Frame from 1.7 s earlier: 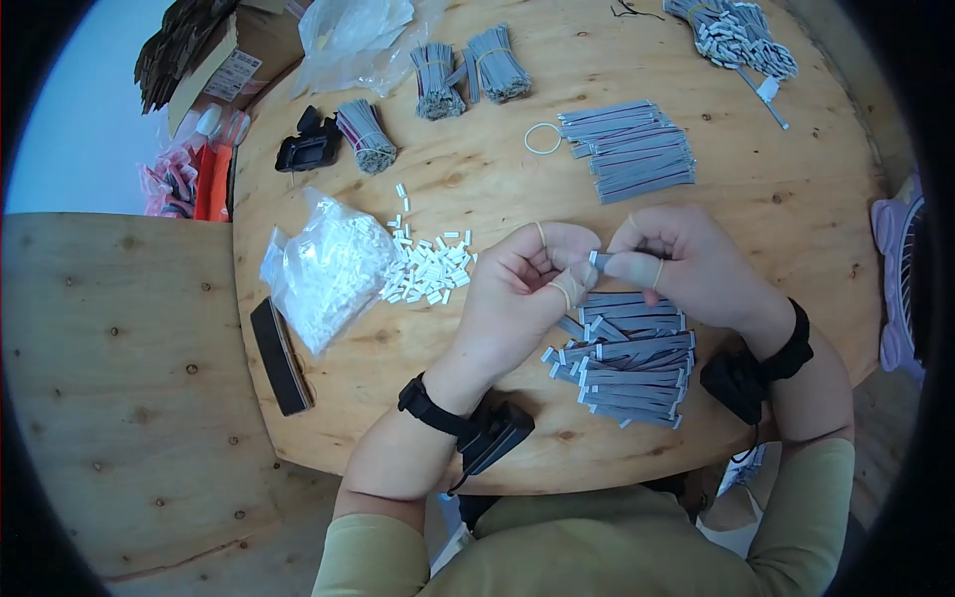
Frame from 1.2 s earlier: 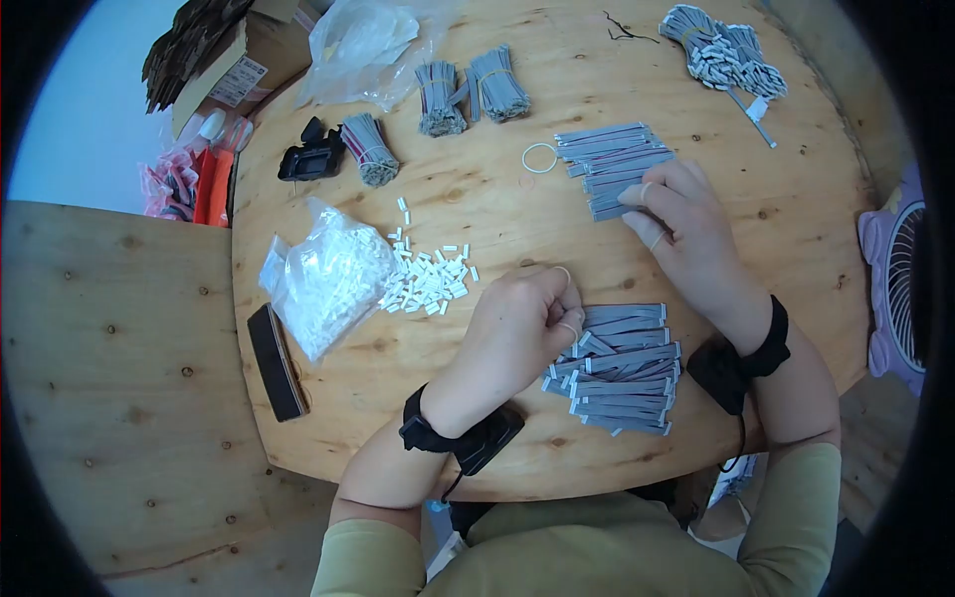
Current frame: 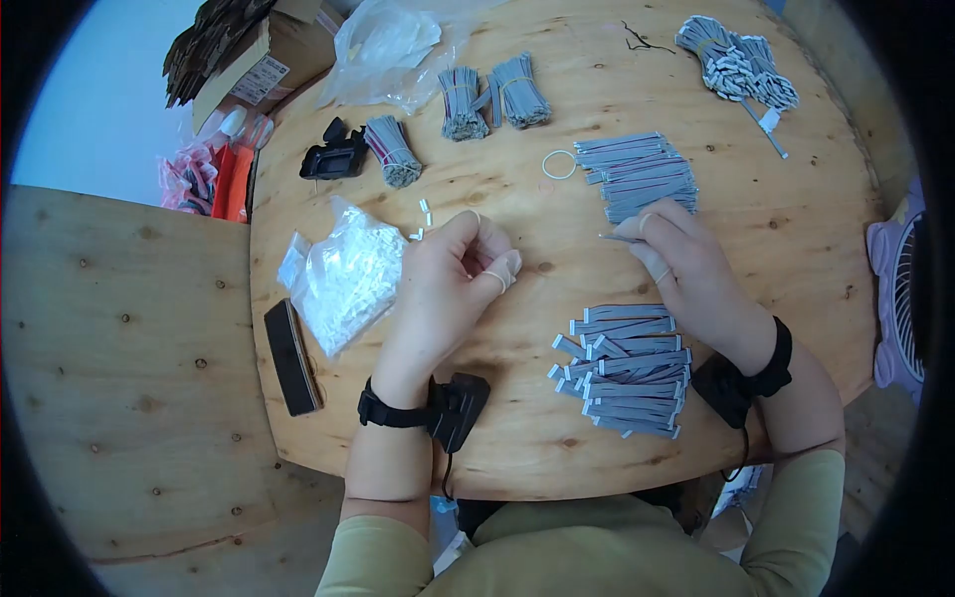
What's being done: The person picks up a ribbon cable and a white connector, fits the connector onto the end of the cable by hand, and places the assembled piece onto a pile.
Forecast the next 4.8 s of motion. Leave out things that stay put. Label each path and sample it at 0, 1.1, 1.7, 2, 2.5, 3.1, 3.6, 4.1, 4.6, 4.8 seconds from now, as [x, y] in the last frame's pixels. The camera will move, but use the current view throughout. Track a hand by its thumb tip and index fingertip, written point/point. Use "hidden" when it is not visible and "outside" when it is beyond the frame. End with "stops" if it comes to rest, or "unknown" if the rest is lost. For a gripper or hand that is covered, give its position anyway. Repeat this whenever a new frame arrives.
gray ribbon cable: [624, 234] [612, 275] [615, 269] [613, 275] [612, 279] [614, 279] [616, 280] [616, 276] stops
left hand: [514, 262]/[507, 255] [593, 279]/[598, 270] [591, 275]/[601, 266] [580, 275]/[591, 260] [582, 280]/[596, 268] [585, 279]/[596, 269] [589, 285]/[598, 267] stops
right hand: [643, 252]/[633, 237] [618, 285]/[620, 285] [618, 280]/[620, 281] [620, 285]/[622, 286] [620, 291]/[620, 291] [621, 292]/[621, 289] [623, 291]/[625, 291] [620, 290]/[622, 290] [617, 283]/[614, 283] [615, 283]/[612, 283]

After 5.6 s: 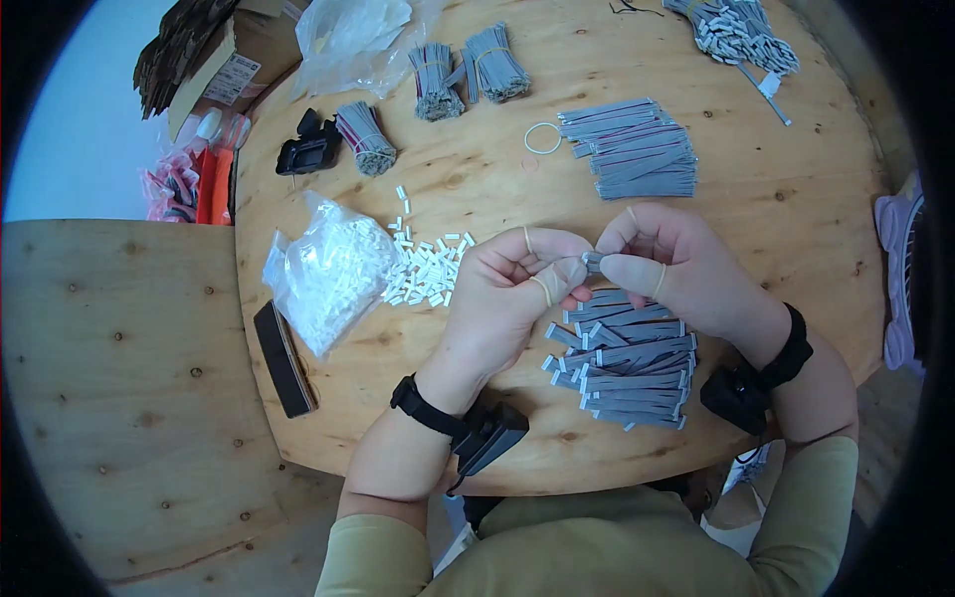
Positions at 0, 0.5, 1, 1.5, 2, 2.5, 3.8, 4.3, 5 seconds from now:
gray ribbon cable: [595, 261] [598, 265] [600, 269] [601, 269] [601, 269] [600, 269] [629, 226] [605, 262] [605, 264]
right hand: [608, 266]/[606, 264] [614, 265]/[619, 266] [611, 267]/[620, 271] [613, 265]/[620, 266] [611, 270]/[620, 274] [612, 272]/[618, 276] [630, 236]/[630, 230] [618, 271]/[623, 271] [618, 277]/[620, 274]

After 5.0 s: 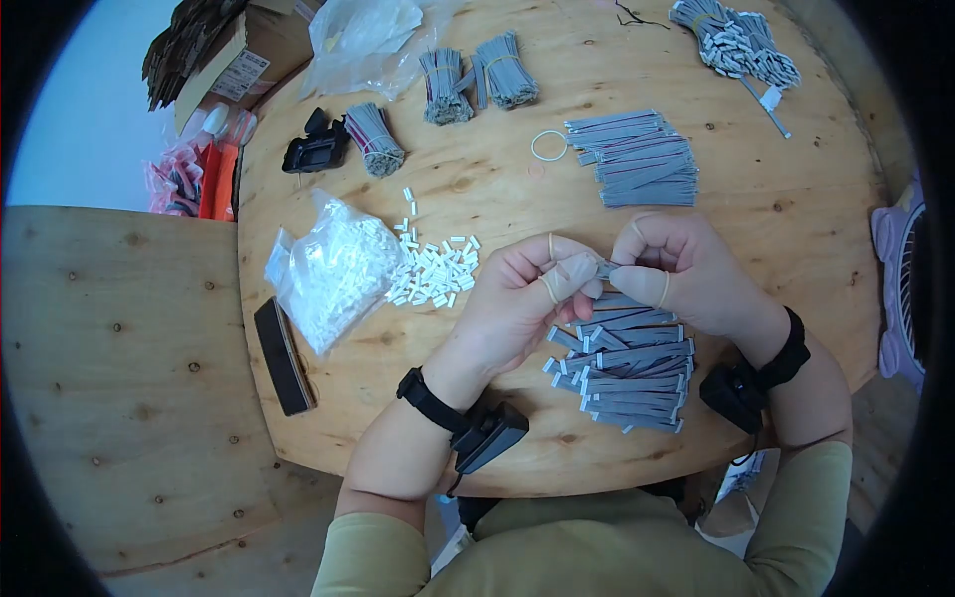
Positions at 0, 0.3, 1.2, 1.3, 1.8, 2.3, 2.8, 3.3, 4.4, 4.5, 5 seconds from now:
gray ribbon cable: [609, 269] [610, 267] [617, 248] [617, 249] [620, 242] [621, 243] [616, 261] [610, 271] stops
small white connector: hidden hidden hidden hidden hidden hidden [585, 264] [591, 274] [598, 282] stops
left hand: [579, 260]/[594, 265] [584, 264]/[595, 263] [580, 256]/[594, 258] [579, 254]/[592, 258] [474, 230]/[474, 226] [476, 246]/[465, 235] [571, 271]/[579, 247] [572, 275]/[588, 258] [583, 289]/[594, 267] stops
right hand: [621, 281]/[623, 278] [620, 280]/[622, 280] [616, 265]/[616, 267] [617, 262]/[618, 266] [619, 256]/[626, 261] [619, 259]/[627, 260] [619, 276]/[621, 277] [615, 287]/[611, 284] [618, 292]/[620, 286] stops

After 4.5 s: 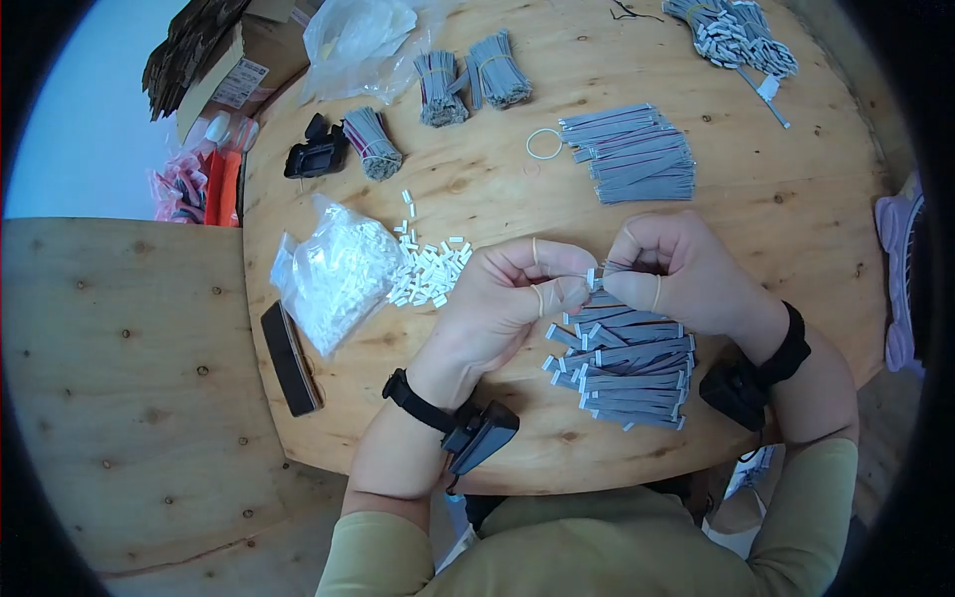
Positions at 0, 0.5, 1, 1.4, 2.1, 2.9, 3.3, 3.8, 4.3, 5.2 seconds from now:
small white connector: [591, 278] [591, 279] [592, 276] [592, 270] [590, 267] [600, 269] [591, 264] [594, 265] [597, 266] [594, 258]

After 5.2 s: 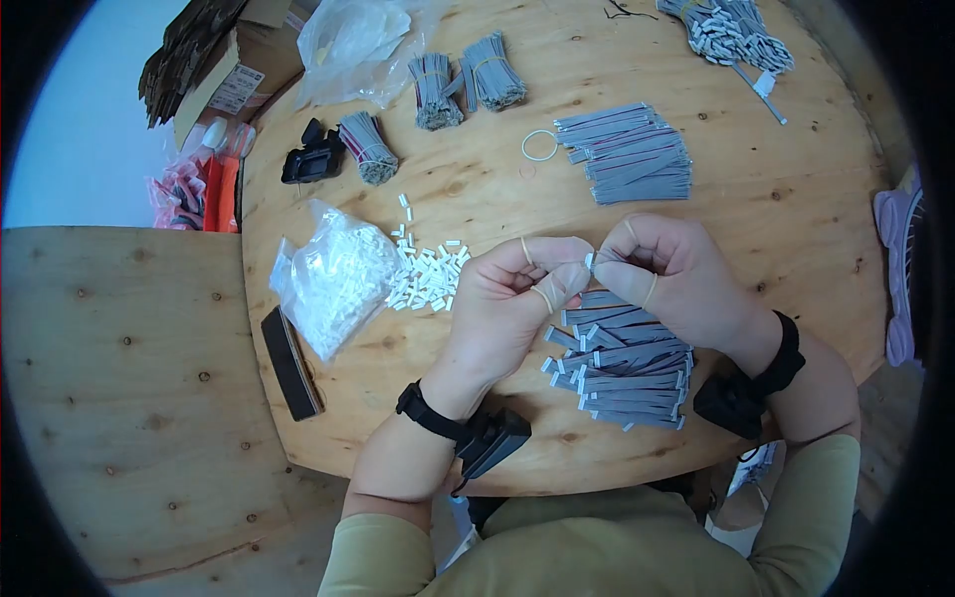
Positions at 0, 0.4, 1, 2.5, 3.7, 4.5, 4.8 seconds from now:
gray ribbon cable: [603, 258] [604, 259] [605, 256] [592, 270] stops

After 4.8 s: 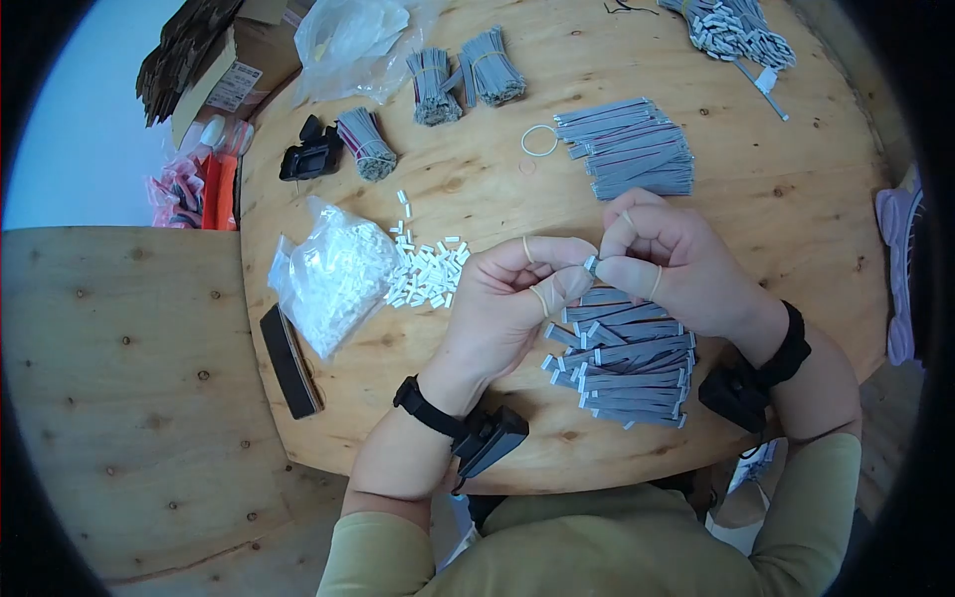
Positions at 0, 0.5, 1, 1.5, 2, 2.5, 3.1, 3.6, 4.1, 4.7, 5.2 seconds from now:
gray ribbon cable: [597, 269] [600, 269] [623, 287] [610, 289] stops
gray ribbon cable: hidden hidden hidden [615, 194] [610, 202] [614, 217] [610, 219] [608, 229] [610, 232] [604, 239] [592, 258]
left hand: [579, 280]/[586, 251] [583, 279]/[588, 255] [574, 269]/[568, 273] [543, 272]/[526, 279] [433, 301]/[429, 289] [460, 271]/[456, 263] [448, 248]/[443, 238] [484, 253]/[479, 237] [486, 260]/[474, 246] [536, 255]/[540, 247] [565, 278]/[575, 266]
right hand: [610, 273]/[619, 274] [609, 272]/[619, 274] [637, 220]/[635, 210] [636, 197]/[637, 180] [639, 200]/[638, 193] [617, 223]/[614, 219] [612, 225]/[609, 223] [611, 234]/[588, 220] [612, 240]/[591, 226] [606, 252]/[606, 246] [602, 269]/[599, 267]

